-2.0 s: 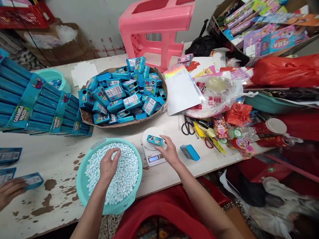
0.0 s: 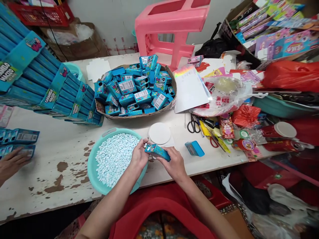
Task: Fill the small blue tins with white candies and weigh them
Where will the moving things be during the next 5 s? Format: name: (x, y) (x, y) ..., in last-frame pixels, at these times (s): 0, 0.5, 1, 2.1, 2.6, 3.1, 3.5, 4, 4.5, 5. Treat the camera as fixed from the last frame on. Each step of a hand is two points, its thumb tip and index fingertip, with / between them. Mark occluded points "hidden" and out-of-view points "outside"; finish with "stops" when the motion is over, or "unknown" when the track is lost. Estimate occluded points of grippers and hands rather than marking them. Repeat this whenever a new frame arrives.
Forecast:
small blue candy tin: (158, 151) (161, 133) (162, 133) (102, 133) (51, 161) (48, 163) stops
small blue candy tin: (194, 149) (194, 149) (194, 149) (181, 154) (177, 167) (142, 173) (146, 166) (135, 162) (126, 164) (124, 164)
left hand: (143, 138)/(147, 141) (128, 143)/(127, 141) (139, 137)/(137, 137) (104, 137)/(95, 130) (57, 153)/(49, 158) (136, 173)/(136, 157) (117, 154)/(113, 149) (115, 146)/(118, 150) (102, 149)/(104, 153) (104, 149)/(106, 151)
right hand: (158, 156)/(160, 149) (163, 139)/(167, 134) (178, 140)/(183, 133) (183, 159)/(186, 152) (179, 154)/(168, 155) (139, 159)/(132, 165) (140, 167)/(143, 159) (130, 166)/(133, 157) (122, 168)/(122, 160) (121, 170)/(119, 161)

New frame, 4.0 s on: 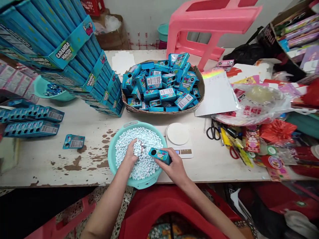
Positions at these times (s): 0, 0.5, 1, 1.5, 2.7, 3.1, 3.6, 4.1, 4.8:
small blue candy tin: (160, 156) (150, 156) (148, 157) (150, 158) (148, 163) (154, 165) (145, 162) (146, 161) (153, 163)
left hand: (139, 138)/(140, 142) (134, 137)/(135, 142) (139, 138)/(139, 140) (138, 139)/(139, 143) (137, 133)/(140, 134) (151, 149)/(150, 148) (139, 138)/(139, 140) (143, 137)/(139, 144) (142, 130)/(141, 136)
right hand: (158, 159)/(160, 151) (148, 159)/(148, 151) (147, 161)/(146, 153) (150, 164)/(149, 154) (143, 169)/(150, 160) (149, 170)/(156, 162) (141, 164)/(145, 157) (141, 162)/(145, 154) (148, 167)/(155, 159)

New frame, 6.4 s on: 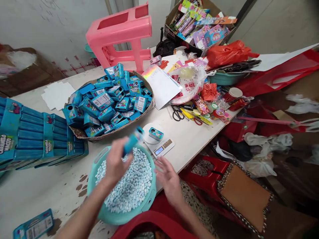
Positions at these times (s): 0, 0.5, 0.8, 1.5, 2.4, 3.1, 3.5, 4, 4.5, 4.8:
small blue candy tin: (133, 141) (163, 176) (154, 178) (129, 187) (137, 180) (134, 179) (142, 181) (139, 177) (132, 179) (136, 180)
left hand: (132, 151)/(130, 139) (130, 158)/(124, 154) (130, 161)/(131, 161) (108, 169)/(110, 172) (118, 162)/(121, 169) (118, 163)/(121, 167) (137, 159)/(136, 156) (118, 161)/(120, 165) (115, 161)/(118, 168) (120, 160)/(122, 168)
right hand: (159, 171)/(160, 159) (159, 182)/(162, 170) (149, 186)/(153, 174) (125, 192)/(124, 181) (131, 187)/(131, 176) (132, 187)/(133, 175) (137, 190)/(142, 176) (136, 185)/(138, 173) (129, 188)/(132, 173) (131, 186)/(133, 173)

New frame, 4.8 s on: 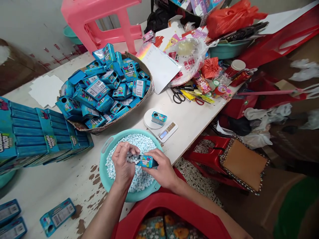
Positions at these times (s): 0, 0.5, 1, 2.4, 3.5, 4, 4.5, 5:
small blue candy tin: (159, 118) (159, 118) (159, 118) (159, 118) (146, 143) (159, 122) (160, 118) (160, 118)
small blue candy tin: (147, 161) (148, 159) (146, 157) (177, 147) stops
left hand: (129, 144)/(132, 151) (130, 140)/(131, 146) (125, 138)/(127, 144) (133, 135)/(135, 140) (125, 125)/(133, 136) (137, 141)/(134, 140) (138, 140)/(138, 140) (145, 125)/(145, 124)
right hand: (143, 167)/(143, 155) (145, 164)/(144, 153) (143, 164)/(144, 151) (175, 151)/(177, 144) (144, 148)/(143, 137) (157, 125)/(158, 117) (179, 119)/(180, 114) (193, 142)/(193, 139)

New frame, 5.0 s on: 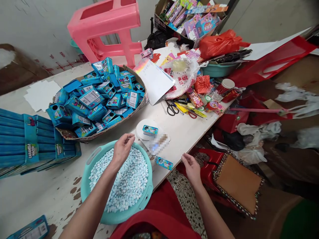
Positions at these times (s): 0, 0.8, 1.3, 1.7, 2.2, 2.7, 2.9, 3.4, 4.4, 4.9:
small blue candy tin: (150, 131) (64, 173) (54, 204) stops
small blue candy tin: (164, 163) (166, 161) (152, 129) (151, 129) (151, 129) (146, 140) (138, 154) (146, 137) (150, 128) (150, 128)
left hand: (134, 138)/(134, 137) (82, 164)/(68, 164) unknown
right hand: (183, 157)/(183, 154) (165, 164)/(167, 157) (150, 133)/(154, 125) (175, 143)/(177, 139) (161, 135)/(164, 129) (146, 145)/(147, 136) (137, 159)/(137, 149) (145, 142)/(147, 134) (174, 152)/(175, 148) (175, 154)/(176, 151)

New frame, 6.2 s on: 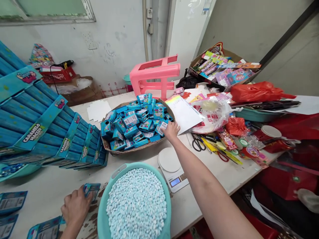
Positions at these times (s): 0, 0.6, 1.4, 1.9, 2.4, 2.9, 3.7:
small blue candy tin: (162, 127) (176, 167) (191, 210) (167, 200) (150, 200) (148, 198) (151, 197)
left hand: (90, 190)/(83, 187) (140, 182)/(133, 175) (137, 181)/(140, 182) (133, 182)/(134, 184) (131, 173)/(134, 177) (135, 172)/(136, 178) (139, 173)/(139, 180)
right hand: (162, 127)/(168, 121) (183, 165)/(180, 163) (190, 224)/(194, 203) (162, 212)/(165, 196) (148, 206)/(148, 195) (148, 205)/(148, 192) (150, 203)/(150, 193)

